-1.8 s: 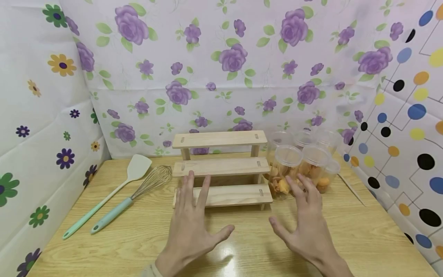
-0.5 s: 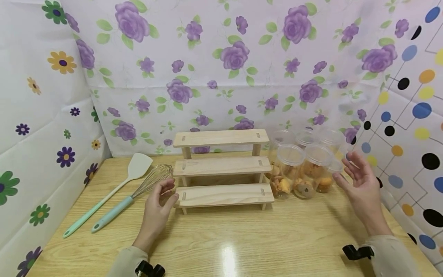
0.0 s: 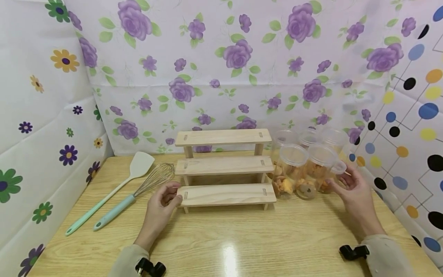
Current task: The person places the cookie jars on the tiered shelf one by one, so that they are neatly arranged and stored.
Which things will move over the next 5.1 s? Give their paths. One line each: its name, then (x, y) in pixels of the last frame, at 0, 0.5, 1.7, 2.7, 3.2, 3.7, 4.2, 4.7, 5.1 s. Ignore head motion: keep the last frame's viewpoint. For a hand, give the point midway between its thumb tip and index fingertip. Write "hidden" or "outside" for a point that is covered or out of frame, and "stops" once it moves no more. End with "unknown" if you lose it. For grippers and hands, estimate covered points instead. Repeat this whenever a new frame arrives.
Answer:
small clear jar of macarons: (332, 176) (333, 177) (353, 113) (244, 107) (206, 116) (193, 123) stops
right hand: (327, 171) (327, 173) (345, 114) (240, 104) (203, 112) (190, 118) (197, 118) (222, 107) (256, 106)

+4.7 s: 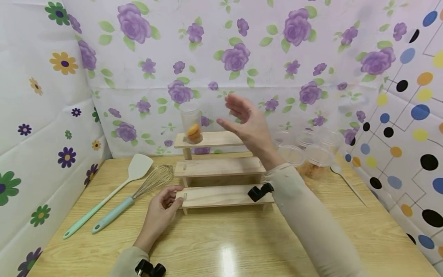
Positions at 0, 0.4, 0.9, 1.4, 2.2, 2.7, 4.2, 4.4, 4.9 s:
tall clear jar of chocolate chip cookies: (311, 170) (311, 170) (311, 170) (311, 170) (311, 172) (311, 172) (325, 109) (300, 103) (253, 101)
right hand: (221, 109) (254, 107) (309, 123) (324, 149) (307, 173) (305, 176) (316, 116) (295, 108) (251, 102)

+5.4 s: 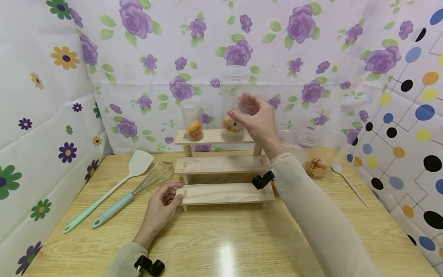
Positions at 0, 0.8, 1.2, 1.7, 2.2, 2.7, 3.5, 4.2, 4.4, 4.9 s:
tall clear jar of chocolate chip cookies: (235, 104) (227, 108) stops
right hand: (233, 104) (226, 111) (231, 107) (256, 107) (296, 116) (304, 146) (288, 169) (283, 174) stops

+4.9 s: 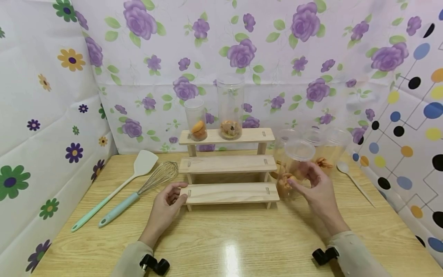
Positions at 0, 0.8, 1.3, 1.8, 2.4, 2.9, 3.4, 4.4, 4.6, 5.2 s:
tall clear jar of yellow-orange cookies: (293, 167) (296, 134) (273, 111) (263, 108) stops
right hand: (289, 173) (289, 137) (269, 113) (259, 108) (258, 111) (265, 109) (291, 107) (340, 130) (340, 136) (328, 148)

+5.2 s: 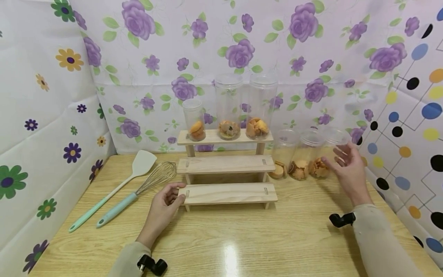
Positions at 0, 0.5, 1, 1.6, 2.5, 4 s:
tall clear jar of small round crackers: (329, 153) (329, 153) (332, 155) (343, 146) (348, 123) (231, 126)
right hand: (326, 149) (322, 152) (325, 153) (337, 146) (339, 127) (228, 129)

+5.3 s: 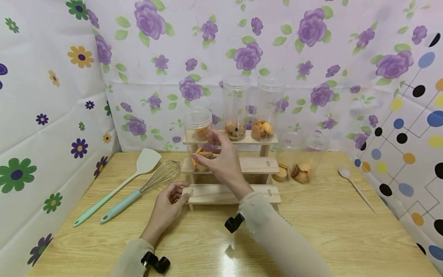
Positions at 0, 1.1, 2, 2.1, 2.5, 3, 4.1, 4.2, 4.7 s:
tall clear jar of fortune cookies: (309, 157) (309, 157) (309, 157) (309, 157) (309, 157) (310, 157) (316, 157) (320, 151) (333, 139)
right hand: (198, 142) (233, 133) (311, 132) (316, 133) (321, 141) (312, 151) (311, 153) (314, 151) (325, 139)

